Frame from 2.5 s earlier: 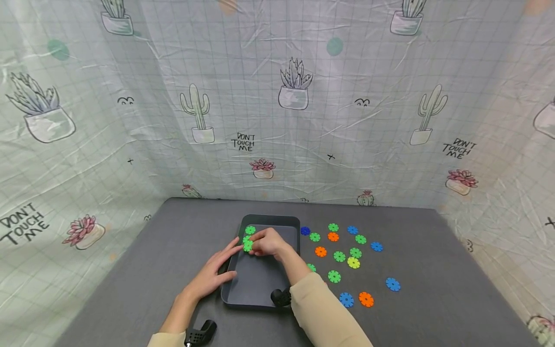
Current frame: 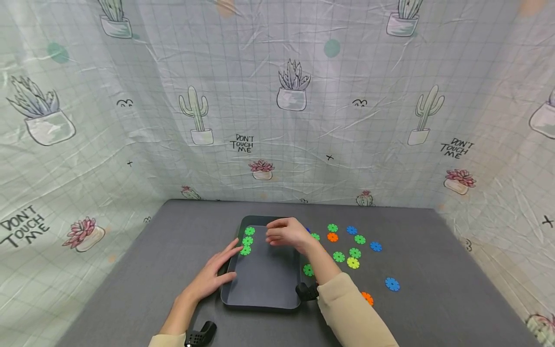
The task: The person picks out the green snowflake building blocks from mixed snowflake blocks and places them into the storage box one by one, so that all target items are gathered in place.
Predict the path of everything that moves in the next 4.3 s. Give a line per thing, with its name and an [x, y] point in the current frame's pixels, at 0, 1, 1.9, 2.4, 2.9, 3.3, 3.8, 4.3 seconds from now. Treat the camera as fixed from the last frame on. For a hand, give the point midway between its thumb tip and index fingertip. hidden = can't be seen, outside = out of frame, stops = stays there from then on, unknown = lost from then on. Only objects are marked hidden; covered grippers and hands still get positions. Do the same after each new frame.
right hand: [265, 231] [301, 241] [324, 255] [329, 263] [332, 269] [332, 273] [332, 275] [334, 278]

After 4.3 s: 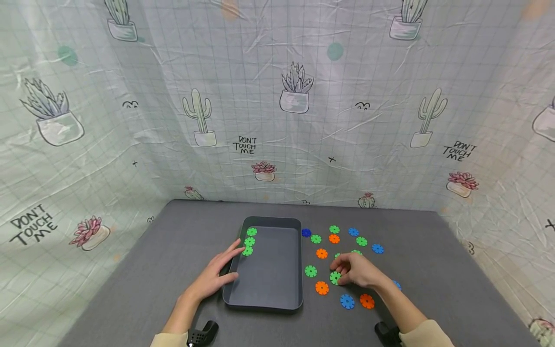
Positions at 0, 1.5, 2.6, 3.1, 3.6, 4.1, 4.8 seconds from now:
green snowflake block: [336, 278] [329, 261] [303, 253] [287, 249] [277, 249] [265, 249] [259, 242]
right hand: [335, 279] [328, 260] [303, 251] [288, 248] [277, 247] [265, 247] [259, 240]

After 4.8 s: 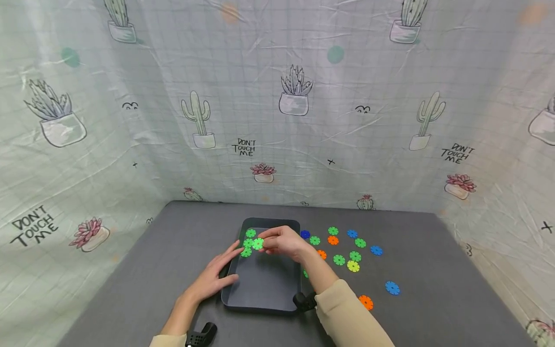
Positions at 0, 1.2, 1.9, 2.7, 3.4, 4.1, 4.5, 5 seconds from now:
green snowflake block: [258, 244] [250, 255] [243, 263] stops
right hand: [259, 242] [249, 254] [246, 260] [251, 252] [281, 232] [302, 240] [308, 251] [306, 259]

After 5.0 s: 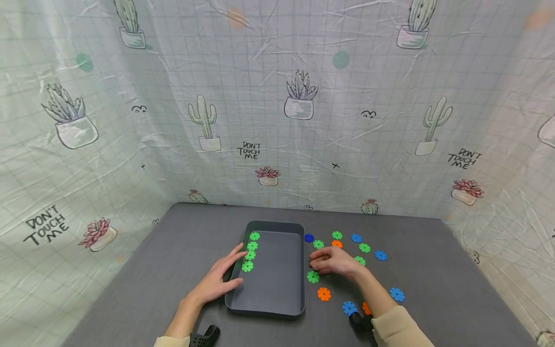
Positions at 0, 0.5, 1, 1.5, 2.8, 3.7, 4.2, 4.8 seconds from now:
green snowflake block: [313, 277] [313, 277] [313, 276] [313, 275] [317, 262] [294, 245] [271, 241] [260, 246]
right hand: [310, 263] [310, 269] [309, 273] [309, 276] [314, 261] [292, 243] [270, 239] [259, 245]

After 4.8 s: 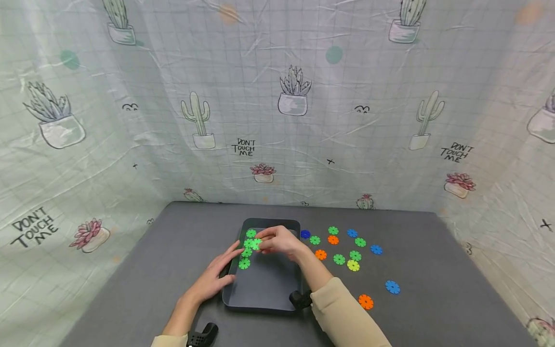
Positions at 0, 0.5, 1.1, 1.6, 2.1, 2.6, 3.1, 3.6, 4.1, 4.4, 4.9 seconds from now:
green snowflake block: [256, 244] [248, 249] [249, 263] [246, 272] [242, 273] stops
right hand: [255, 243] [248, 249] [248, 263] [245, 271] [243, 271] [244, 270] [244, 269] [250, 258] [263, 243] [275, 236] [301, 227]

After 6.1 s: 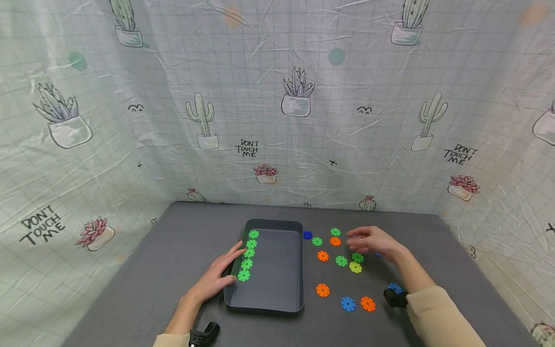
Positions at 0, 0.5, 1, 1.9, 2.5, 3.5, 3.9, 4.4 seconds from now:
green snowflake block: [357, 257] [357, 257] [357, 257] [357, 257] [358, 258] [361, 257] [362, 250] [338, 240]
right hand: [347, 239] [356, 242] [358, 248] [357, 256] [357, 259] [359, 258] [359, 249] [337, 237]

